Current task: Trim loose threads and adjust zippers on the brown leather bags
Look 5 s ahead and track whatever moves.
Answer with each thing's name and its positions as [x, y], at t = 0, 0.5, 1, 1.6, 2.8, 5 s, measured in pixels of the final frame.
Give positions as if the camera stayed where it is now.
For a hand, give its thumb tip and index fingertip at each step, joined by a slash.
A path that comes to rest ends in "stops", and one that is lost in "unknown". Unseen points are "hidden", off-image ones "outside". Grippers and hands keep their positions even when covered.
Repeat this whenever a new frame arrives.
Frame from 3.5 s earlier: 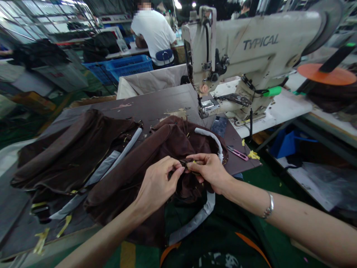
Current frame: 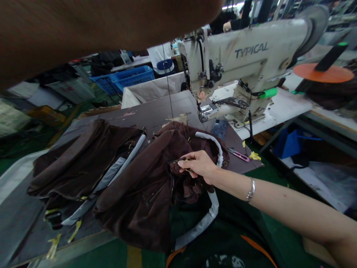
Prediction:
brown leather bag with white-wrapped strap: [153, 182] [160, 183] [162, 182] [160, 188] [160, 186] [171, 177]
right hand: [179, 163]/[179, 163] [190, 166]/[185, 165] [187, 167]/[182, 162] [188, 168]/[185, 161] [189, 168]/[185, 161] [220, 189]/[209, 193]

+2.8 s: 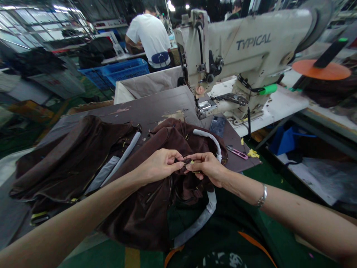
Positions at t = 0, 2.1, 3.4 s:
brown leather bag with white-wrapped strap: [156, 188] [167, 178] [167, 178]
left hand: [184, 166]/[184, 164] [167, 183]/[174, 173] [216, 164]/[216, 164]
right hand: [187, 168]/[183, 161] [220, 191]/[208, 194] [221, 166]/[216, 174]

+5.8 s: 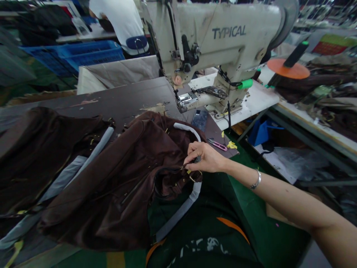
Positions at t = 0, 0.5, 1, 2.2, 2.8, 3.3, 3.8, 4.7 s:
pink thread snips: [218, 145] [212, 141] [211, 141] [196, 173] [214, 143] [214, 142] [209, 146] [209, 146]
right hand: [188, 167]/[184, 165] [211, 144]/[209, 138] [213, 141]/[208, 139] [198, 178]/[194, 172] [214, 148]/[210, 141] [212, 145]/[205, 139] [179, 237]/[152, 233] [153, 173]/[158, 176]

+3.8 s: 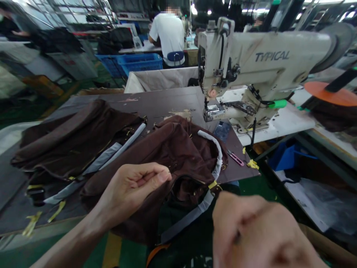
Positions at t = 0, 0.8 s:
left hand: [167, 179]/[169, 179] [177, 176]/[179, 184]
right hand: [218, 242]/[200, 229] [189, 174]/[191, 178]

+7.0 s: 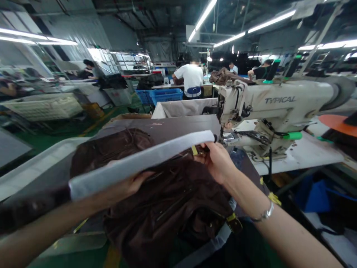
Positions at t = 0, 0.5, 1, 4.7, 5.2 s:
brown leather bag with white-wrapped strap: [145, 182] [148, 186] [142, 199] [139, 198] [139, 197]
right hand: [200, 141]/[201, 145] [194, 165]/[189, 170] [189, 151]/[183, 161] [181, 170]/[181, 163] [174, 152]/[175, 153]

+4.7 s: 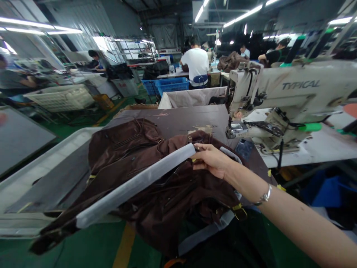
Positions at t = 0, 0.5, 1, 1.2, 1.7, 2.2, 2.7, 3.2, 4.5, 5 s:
brown leather bag with white-wrapped strap: [148, 182] [148, 181] [163, 162] [171, 178] [176, 175] [179, 170] [178, 169] [181, 170] [178, 175] [178, 175]
right hand: [187, 158]/[187, 152] [180, 139]/[182, 141] [228, 144]/[220, 143] [221, 172]/[216, 172] [210, 187]/[210, 175] [205, 191]/[210, 182] [212, 187]/[221, 182] [215, 183]/[221, 179] [208, 196]/[212, 182] [207, 196]/[212, 182]

